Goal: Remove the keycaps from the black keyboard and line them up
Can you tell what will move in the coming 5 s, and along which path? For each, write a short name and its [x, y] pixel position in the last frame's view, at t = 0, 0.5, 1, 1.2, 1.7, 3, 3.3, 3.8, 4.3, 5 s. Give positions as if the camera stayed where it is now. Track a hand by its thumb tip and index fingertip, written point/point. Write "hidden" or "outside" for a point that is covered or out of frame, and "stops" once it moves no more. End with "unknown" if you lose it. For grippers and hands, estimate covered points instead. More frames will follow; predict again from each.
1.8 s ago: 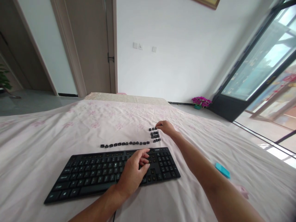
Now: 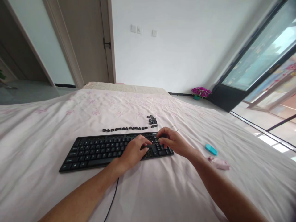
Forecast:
metal wire keycap puller: [166, 133] [164, 142] [161, 147] hidden hidden [150, 148] [149, 149] [161, 119] [160, 120] hidden
left hand: [146, 149]/[151, 145] [149, 153]/[154, 150] [150, 155]/[154, 151] [150, 154]/[152, 152] [152, 156]/[154, 153] [136, 140]/[140, 140] [124, 138]/[129, 139] [116, 139]/[119, 140] stops
right hand: [160, 139]/[159, 137] [161, 143]/[159, 150] [158, 147]/[157, 154] [155, 149]/[155, 156] [159, 148]/[159, 154] [149, 156]/[150, 151] [152, 156]/[151, 155] [160, 115]/[161, 116] [158, 116]/[157, 116] [157, 116]/[155, 115]

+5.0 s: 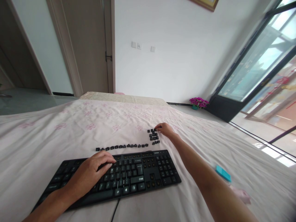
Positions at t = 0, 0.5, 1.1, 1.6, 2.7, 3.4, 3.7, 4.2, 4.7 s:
left hand: [111, 164]/[115, 164] [111, 164]/[115, 164] [107, 161]/[111, 159] [72, 154]/[74, 149] [73, 153]/[73, 151] stops
right hand: [158, 130]/[156, 129] [157, 130]/[156, 127] [169, 137]/[169, 142] [171, 144]/[170, 145] [158, 131]/[157, 130] [158, 131]/[156, 130] [158, 132]/[156, 129] [157, 127]/[155, 126] [149, 130]/[149, 130]

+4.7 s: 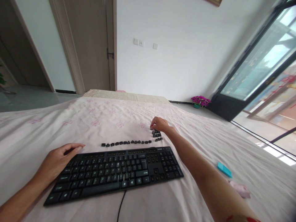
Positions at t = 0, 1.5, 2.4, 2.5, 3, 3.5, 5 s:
black keyboard: [117, 171] [117, 171] [117, 171] [117, 171] [124, 170] [125, 167] [125, 167]
metal wire keycap puller: hidden hidden [175, 139] hidden hidden hidden [90, 142]
left hand: [81, 148]/[81, 146] [81, 148]/[83, 147] [79, 148]/[84, 144] [79, 148]/[86, 143] [79, 146]/[87, 137] [72, 143]/[83, 136] [70, 154]/[78, 150]
right hand: [153, 128]/[152, 127] [159, 129]/[153, 130] [173, 143]/[174, 150] [173, 147]/[175, 156] [172, 145]/[175, 154] [180, 138]/[179, 143] [81, 144]/[80, 151]

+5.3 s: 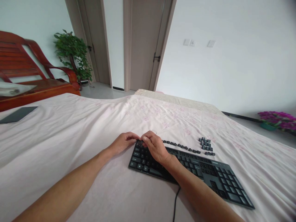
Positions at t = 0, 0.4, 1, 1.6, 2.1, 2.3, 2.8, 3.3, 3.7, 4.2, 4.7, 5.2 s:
metal wire keycap puller: [148, 137] [141, 133] [145, 134] [149, 137] [153, 138] [151, 136] [141, 139] [155, 128] [157, 128] [160, 128] [162, 128] [148, 139]
black keycap: hidden hidden hidden [141, 144] [141, 141] [138, 137] [136, 137] [151, 133] [154, 134] stops
left hand: [137, 140]/[140, 139] [138, 142]/[140, 142] [138, 145]/[142, 145] [139, 145]/[141, 144] [138, 145]/[141, 138] [137, 142]/[140, 133] [138, 140]/[136, 128] [137, 138]/[136, 127] [137, 138]/[138, 131] [136, 138]/[139, 133] [137, 137]/[139, 134] [140, 142]/[143, 142]
right hand: [145, 137]/[141, 141] [138, 137]/[137, 141] [140, 137]/[139, 141] [145, 137]/[142, 141] [151, 136]/[146, 139] [149, 136]/[143, 137] [140, 139]/[138, 138] [153, 135]/[152, 133] [157, 134]/[156, 133] [156, 135]/[156, 135] [159, 124]/[157, 130] [144, 139]/[144, 140]

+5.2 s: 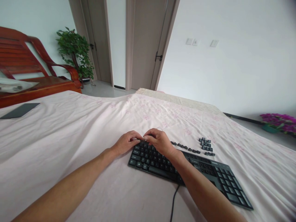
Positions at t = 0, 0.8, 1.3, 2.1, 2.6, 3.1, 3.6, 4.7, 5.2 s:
metal wire keycap puller: [148, 138] [143, 133] [150, 141] [149, 136] [150, 133] [161, 128] [160, 128] [150, 141] [152, 140]
black keycap: hidden hidden [143, 142] [140, 137] [145, 134] [158, 133] [158, 134] hidden hidden
left hand: [140, 140]/[143, 140] [141, 142]/[143, 144] [142, 146]/[145, 143] [140, 141]/[142, 136] [140, 140]/[142, 133] [139, 138]/[142, 135] [139, 138]/[142, 136] [142, 143]/[145, 141] [142, 143]/[145, 141]
right hand: [144, 137]/[144, 138] [138, 138]/[139, 141] [146, 138]/[145, 142] [149, 134]/[145, 134] [149, 133]/[148, 134] [161, 132]/[161, 133] [161, 133]/[160, 134] [151, 138]/[149, 140] [144, 139]/[144, 142]

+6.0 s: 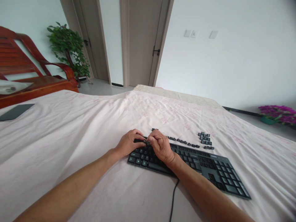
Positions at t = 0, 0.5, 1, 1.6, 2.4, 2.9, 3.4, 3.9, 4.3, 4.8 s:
metal wire keycap puller: [154, 139] [159, 139] [147, 139] hidden hidden hidden [167, 131] [158, 134] [155, 132] [147, 133]
black keycap: [147, 142] [142, 139] [143, 138] [162, 130] stops
left hand: [145, 145]/[146, 141] [143, 141]/[145, 138] [144, 141]/[145, 138] [141, 138]/[144, 136] [141, 138]/[144, 137] [141, 138]/[144, 137] [140, 137]/[144, 137] [146, 135]/[148, 136] [145, 136]/[147, 137] [146, 144]/[148, 144]
right hand: [150, 135]/[148, 141] [154, 134]/[149, 137] [145, 138]/[144, 138] [164, 129]/[162, 129] [163, 128]/[161, 129] [163, 129]/[162, 129] [166, 123]/[162, 128] [155, 132]/[151, 137] [151, 133]/[149, 139] [145, 135]/[145, 140]

